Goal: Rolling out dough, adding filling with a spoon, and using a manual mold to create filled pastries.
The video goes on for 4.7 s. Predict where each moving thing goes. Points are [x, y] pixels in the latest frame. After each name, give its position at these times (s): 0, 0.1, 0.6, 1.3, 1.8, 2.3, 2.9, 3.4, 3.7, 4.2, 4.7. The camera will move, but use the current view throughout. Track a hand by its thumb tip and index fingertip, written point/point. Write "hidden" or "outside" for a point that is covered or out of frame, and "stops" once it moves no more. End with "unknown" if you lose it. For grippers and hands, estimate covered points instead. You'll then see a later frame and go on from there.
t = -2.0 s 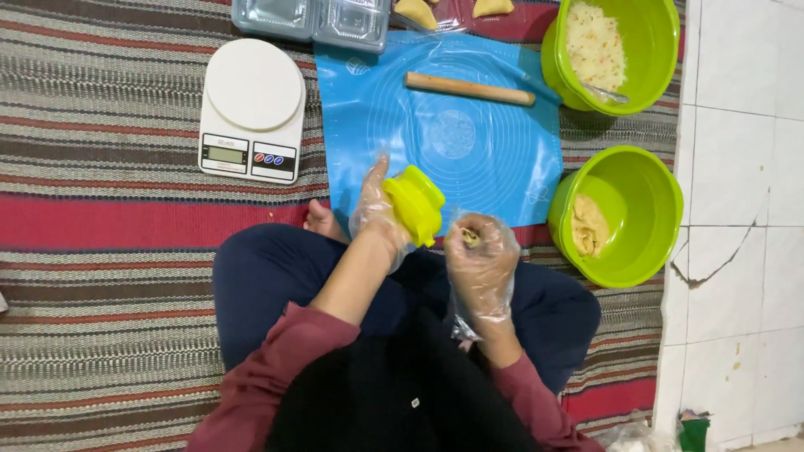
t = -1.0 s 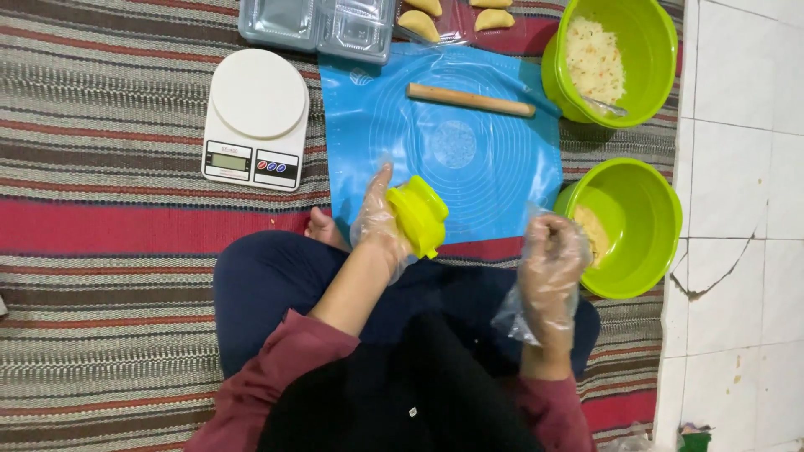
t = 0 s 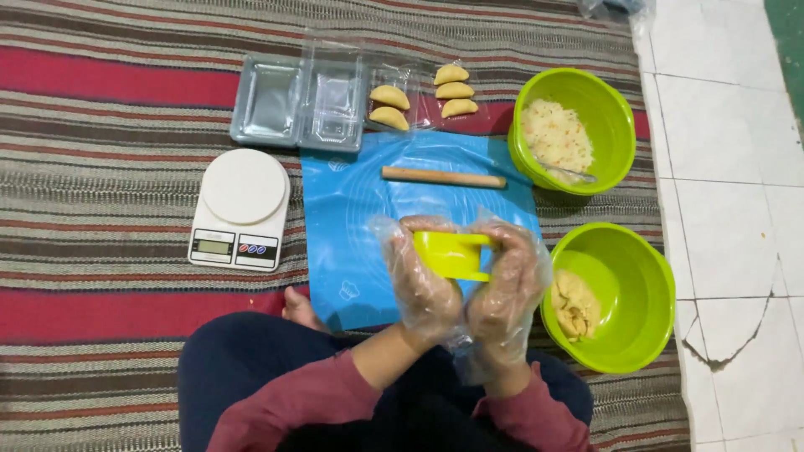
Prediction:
yellow-green plastic pastry mold: [450, 255] [464, 247] [469, 231] [441, 214] [478, 215] [474, 216] [485, 212] [508, 245] [504, 245] [501, 235] [500, 251]
left hand: [454, 253]/[433, 225] [418, 227]/[458, 224] [443, 204]/[461, 206] [379, 198]/[412, 207] [489, 235]/[481, 186] [491, 222]/[483, 182] [489, 236]/[488, 194] [510, 261]/[505, 225] [512, 273]/[502, 233] [517, 275]/[497, 230] [522, 280]/[500, 238]
right hand: [522, 261]/[490, 230] [531, 245]/[500, 224] [491, 204]/[475, 205] [473, 208]/[455, 201] [476, 231]/[499, 210] [475, 230]/[503, 210] [524, 218]/[519, 187] [577, 229]/[510, 229] [575, 229]/[511, 228] [514, 236]/[517, 210] [509, 238]/[514, 210]

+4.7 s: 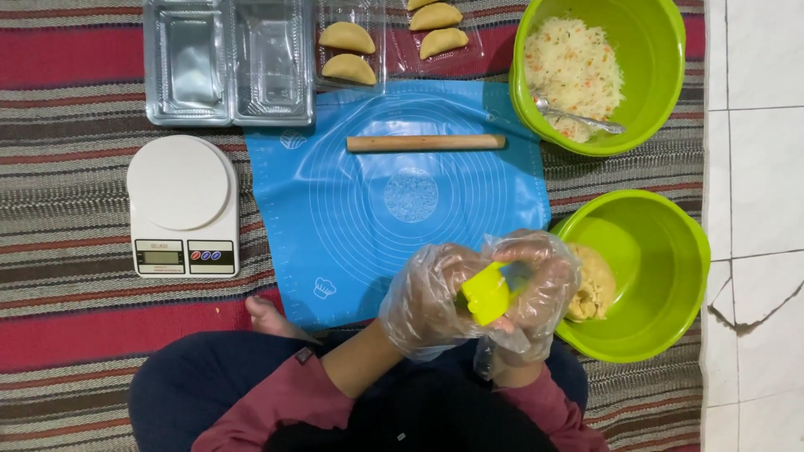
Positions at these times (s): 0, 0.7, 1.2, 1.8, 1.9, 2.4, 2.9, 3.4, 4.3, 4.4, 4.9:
yellow-green plastic pastry mold: [486, 294] [482, 283] [486, 329] [420, 248] [412, 242] [409, 244] [402, 237] [421, 210] [449, 223] [447, 224] [443, 228]
left hand: [515, 328]/[489, 268] [502, 324]/[479, 260] [467, 322]/[467, 273] [367, 255]/[405, 228] [357, 240]/[400, 216] [340, 206]/[405, 219] [339, 208]/[414, 188] [383, 204]/[396, 154] [403, 213]/[407, 166] [403, 207]/[418, 168] [381, 220]/[418, 163]
right hand: [493, 296]/[510, 236] [485, 299]/[509, 238] [585, 305]/[497, 283] [476, 275]/[471, 223] [391, 293]/[447, 246] [393, 281]/[432, 291] [400, 268]/[438, 261] [449, 253]/[455, 243] [485, 227]/[497, 246] [491, 229]/[501, 248] [516, 215]/[506, 235]

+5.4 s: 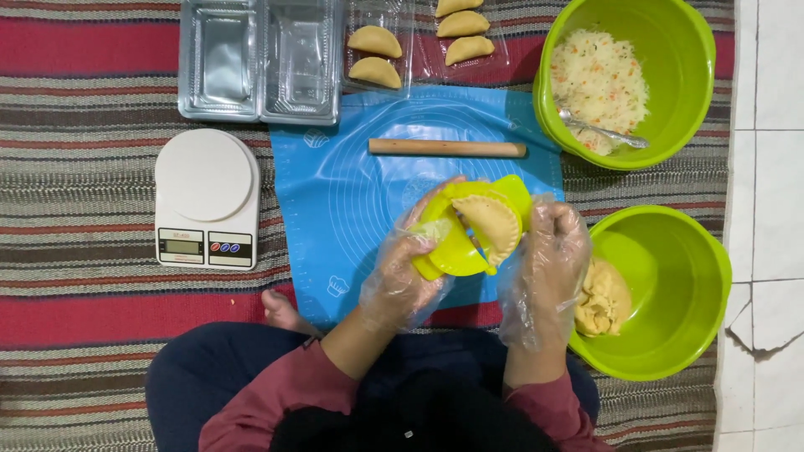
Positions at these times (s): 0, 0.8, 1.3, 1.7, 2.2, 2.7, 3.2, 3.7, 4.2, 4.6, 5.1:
yellow-green plastic pastry mold: [470, 229] [454, 240] [445, 237] [443, 230] [450, 234] [457, 226] [461, 221] [462, 219] [449, 217] [436, 205] [396, 172]
half-moon filled pastry: [491, 225] [487, 246] [470, 234] [470, 223] [488, 226] [504, 206] [506, 197] [507, 198] [534, 208] [552, 220] [454, 180]
left hand: [427, 245]/[455, 175] [456, 246]/[470, 196] [416, 226]/[442, 183] [424, 250]/[420, 221] [415, 242]/[448, 192] [461, 236]/[455, 185] [480, 243]/[465, 187] [471, 240]/[463, 190] [451, 230]/[439, 175] [433, 215]/[422, 163] [389, 164]/[366, 123]
right hand: [535, 207]/[526, 222] [500, 224]/[492, 219] [558, 205]/[563, 198] [668, 251]/[659, 270] [633, 226]/[624, 238] [463, 228]/[515, 205] [476, 219]/[509, 192] [503, 217]/[520, 192] [538, 215]/[535, 185] [575, 217]/[542, 191] [503, 177]/[494, 158]

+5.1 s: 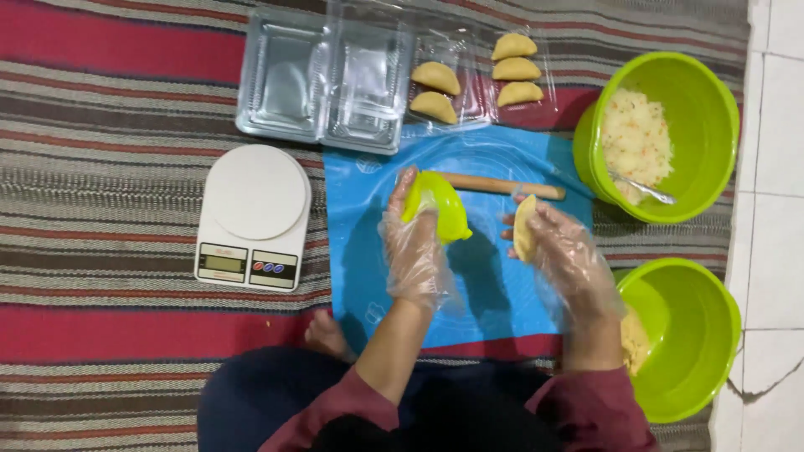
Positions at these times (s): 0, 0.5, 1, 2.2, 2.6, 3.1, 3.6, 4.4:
yellow-green plastic pastry mold: [436, 208] [407, 187] [407, 180] [443, 209] [404, 424] outside outside [301, 298]
half-moon filled pastry: [524, 227] [415, 11] [392, 4] [421, 33] stops
large lump of dough: [633, 342] [633, 342] [633, 342] [633, 342] [633, 342] [633, 342] [595, 329] [588, 280]
left hand: [431, 200]/[409, 157] [399, 193]/[390, 156] [398, 186]/[392, 148] [432, 187]/[422, 156] [362, 400]/[362, 340] outside outside [294, 327]/[259, 291]
right hand: [536, 219]/[523, 198] [430, 28]/outside [409, 7]/outside [491, 209]/[478, 199] outside/[534, 395] outside [596, 354]/[600, 337] [576, 298]/[592, 288]

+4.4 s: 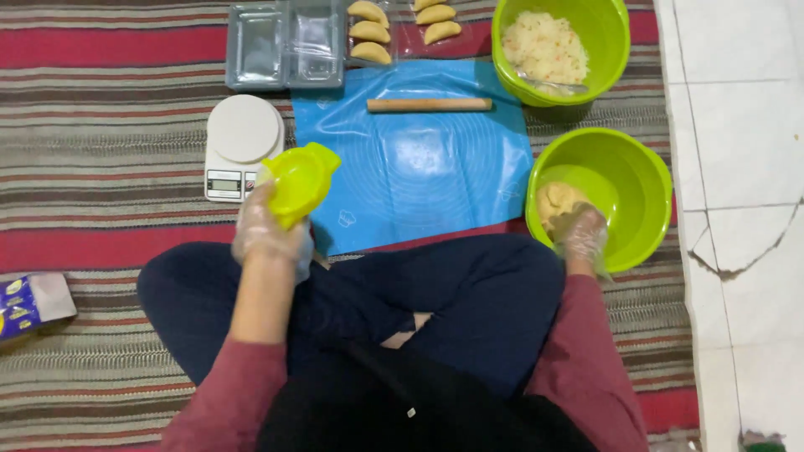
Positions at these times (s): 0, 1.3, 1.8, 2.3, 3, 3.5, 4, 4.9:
yellow-green plastic pastry mold: [299, 182] [317, 175] [317, 175] [317, 175] [317, 175] [317, 175] [316, 160] [308, 169]
large lump of dough: [560, 203] [579, 197] [579, 197] [578, 194] [579, 194] [578, 191] [589, 196] [572, 204]
green plastic dough bowl: [599, 200] [599, 200] [599, 200] [599, 200] [599, 200] [599, 200] [623, 203] [601, 210]
left hand: [298, 212]/[275, 189] [471, 210]/[451, 199] [523, 222]/[513, 214] [421, 190]/[417, 194] [298, 216]/[296, 217] [303, 210]/[301, 209] [332, 177]/[323, 156] [556, 197]/[544, 171]
right hand: [553, 222]/[569, 214] [564, 222]/[592, 198] [569, 213]/[585, 196] [573, 210]/[584, 195] [573, 212]/[585, 197] [572, 206]/[587, 192] [590, 204]/[591, 194] [566, 215]/[576, 207]

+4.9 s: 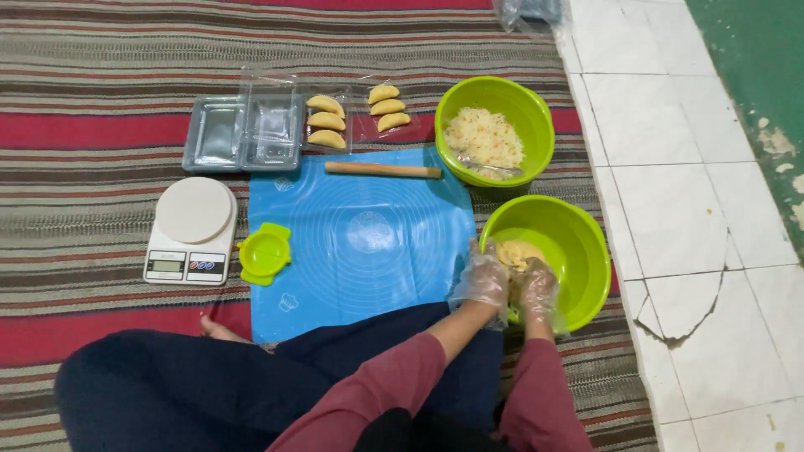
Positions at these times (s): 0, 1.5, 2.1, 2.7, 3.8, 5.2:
large lump of dough: [519, 260] [518, 256] [528, 252] [526, 256] [526, 260] [503, 275]
green plastic dough bowl: [545, 264] [549, 252] [555, 246] [552, 256] stops
small piece of dough: hidden [513, 264] [530, 268] [530, 269] hidden [341, 298]
left hand: [502, 254]/[486, 232] [517, 258]/[508, 236] [517, 247]/[508, 239] [516, 273]/[520, 247] [522, 274]/[514, 257] [337, 276]/[360, 276]
right hand: [516, 271]/[524, 263] [519, 260]/[525, 252] [544, 260]/[542, 249] [541, 262]/[539, 255] [514, 288]/[533, 291] [348, 298]/[348, 273]

